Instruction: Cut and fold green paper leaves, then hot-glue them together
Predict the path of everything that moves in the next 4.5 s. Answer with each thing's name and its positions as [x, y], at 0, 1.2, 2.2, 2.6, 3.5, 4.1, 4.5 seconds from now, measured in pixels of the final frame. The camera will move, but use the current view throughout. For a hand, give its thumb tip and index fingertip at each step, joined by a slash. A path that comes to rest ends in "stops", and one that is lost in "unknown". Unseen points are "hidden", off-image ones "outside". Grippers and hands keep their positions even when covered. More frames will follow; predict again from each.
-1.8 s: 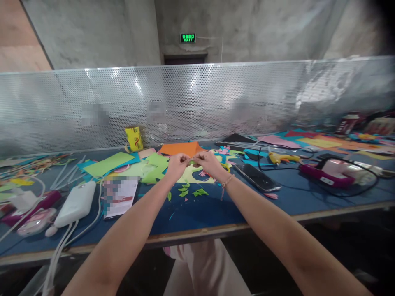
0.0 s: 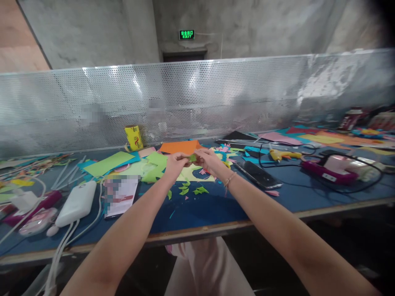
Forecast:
small green paper piece: [193, 158] [193, 157] [191, 157] [191, 156] [191, 155] [185, 154] [179, 150]
red-handled scissors: [207, 172] [207, 172] [207, 172] [207, 172] [207, 172] [207, 166] [209, 162]
left hand: [191, 159]/[189, 158] [194, 157]/[189, 157] [193, 157]/[191, 159] [193, 155]/[190, 158] [191, 158]/[189, 157] [187, 154]/[184, 154] [181, 150]/[177, 153]
right hand: [194, 153]/[195, 156] [193, 155]/[195, 156] [192, 157]/[193, 159] [191, 155]/[194, 157] [194, 158]/[192, 152] [207, 166]/[211, 165] [204, 161]/[209, 165]

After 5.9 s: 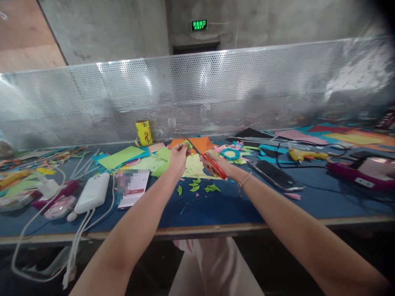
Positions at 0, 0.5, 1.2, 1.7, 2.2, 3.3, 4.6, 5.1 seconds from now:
small green paper piece: [187, 145] [187, 145] [191, 146] [189, 145] [189, 145] [201, 152] stops
red-handled scissors: [207, 161] [206, 161] [216, 161] [208, 160] [207, 160] [220, 170] stops
left hand: [189, 142]/[187, 148] [187, 144]/[186, 148] [192, 145]/[190, 147] [189, 142]/[189, 147] [189, 143]/[189, 147] [203, 153]/[198, 152] [204, 151]/[202, 153] [205, 150]/[202, 155]
right hand: [203, 154]/[203, 162] [203, 154]/[204, 161] [214, 161]/[219, 162] [201, 160]/[205, 161] [201, 157]/[203, 161] [201, 155]/[202, 157] [203, 155]/[208, 156] [202, 158]/[209, 158]

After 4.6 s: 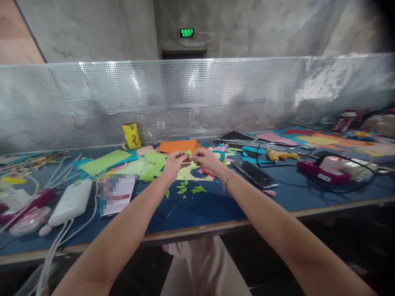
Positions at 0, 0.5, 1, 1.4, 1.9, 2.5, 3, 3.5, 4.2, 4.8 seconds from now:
small green paper piece: [189, 154] [190, 156] [189, 157] [189, 154] [189, 154] [183, 153] [175, 149] stops
red-handled scissors: [204, 171] [204, 171] [204, 171] [204, 171] [204, 171] [206, 166] [202, 153] [190, 162] stops
left hand: [190, 153]/[188, 155] [191, 153]/[188, 157] [190, 153]/[190, 155] [191, 158]/[191, 152] [189, 156]/[187, 154] [186, 154]/[183, 153] [179, 148]/[172, 150] [175, 146]/[173, 146] stops
right hand: [190, 157]/[194, 158] [188, 160]/[195, 160] [188, 159]/[195, 160] [192, 153]/[195, 153] [193, 154]/[192, 152] [206, 167]/[210, 165] [194, 153]/[198, 159] [184, 160]/[189, 165] stops

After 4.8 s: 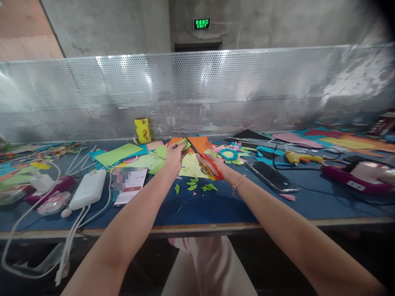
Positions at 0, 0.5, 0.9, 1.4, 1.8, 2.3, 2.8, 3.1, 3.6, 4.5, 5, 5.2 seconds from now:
small green paper piece: [185, 144] [184, 144] [184, 144] [184, 144] [187, 146] [199, 152] [202, 154] stops
red-handled scissors: [203, 160] [202, 159] [202, 159] [202, 159] [210, 158] [218, 169] [218, 169] [218, 169] [218, 169] hidden hidden hidden
left hand: [187, 142]/[185, 143] [187, 141]/[185, 143] [188, 141]/[185, 143] [187, 142]/[185, 143] [189, 144]/[186, 144] [199, 153]/[198, 151] [199, 154]/[199, 152] [199, 154]/[198, 150] [199, 153]/[198, 149] [201, 150]/[197, 149] stops
right hand: [194, 156]/[200, 163] [195, 156]/[200, 163] [195, 155]/[199, 162] [193, 157]/[202, 166] [200, 157]/[211, 158] [205, 151]/[204, 148] [206, 154]/[202, 154] [207, 152]/[200, 155] [207, 154]/[201, 157] [208, 156]/[201, 159] [201, 152]/[203, 152] [202, 151]/[203, 152]

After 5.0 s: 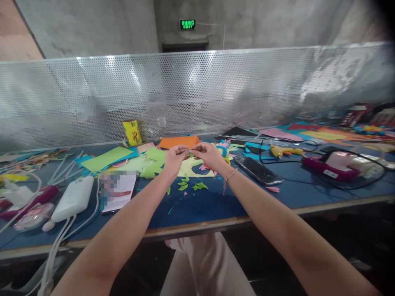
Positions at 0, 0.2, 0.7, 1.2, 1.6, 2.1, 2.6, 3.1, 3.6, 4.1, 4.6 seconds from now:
left hand: [191, 151]/[188, 149] [191, 150]/[188, 148] [191, 150]/[187, 148] [190, 149]/[187, 148] [190, 149]/[187, 148] [191, 149]/[188, 149] [190, 149]/[186, 149] [190, 149]/[187, 148] [189, 148]/[187, 149] [189, 148]/[187, 154] [184, 145]/[181, 151]

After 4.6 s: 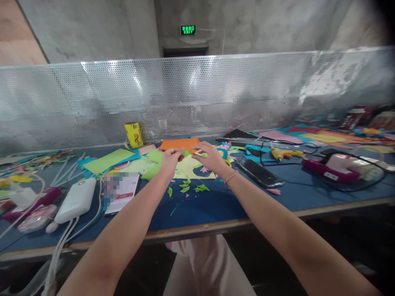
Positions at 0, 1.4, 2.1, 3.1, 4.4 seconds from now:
left hand: [186, 148]/[183, 154] [191, 156]/[191, 152] [193, 157]/[192, 153] [191, 157]/[189, 151] [193, 151]/[190, 153]

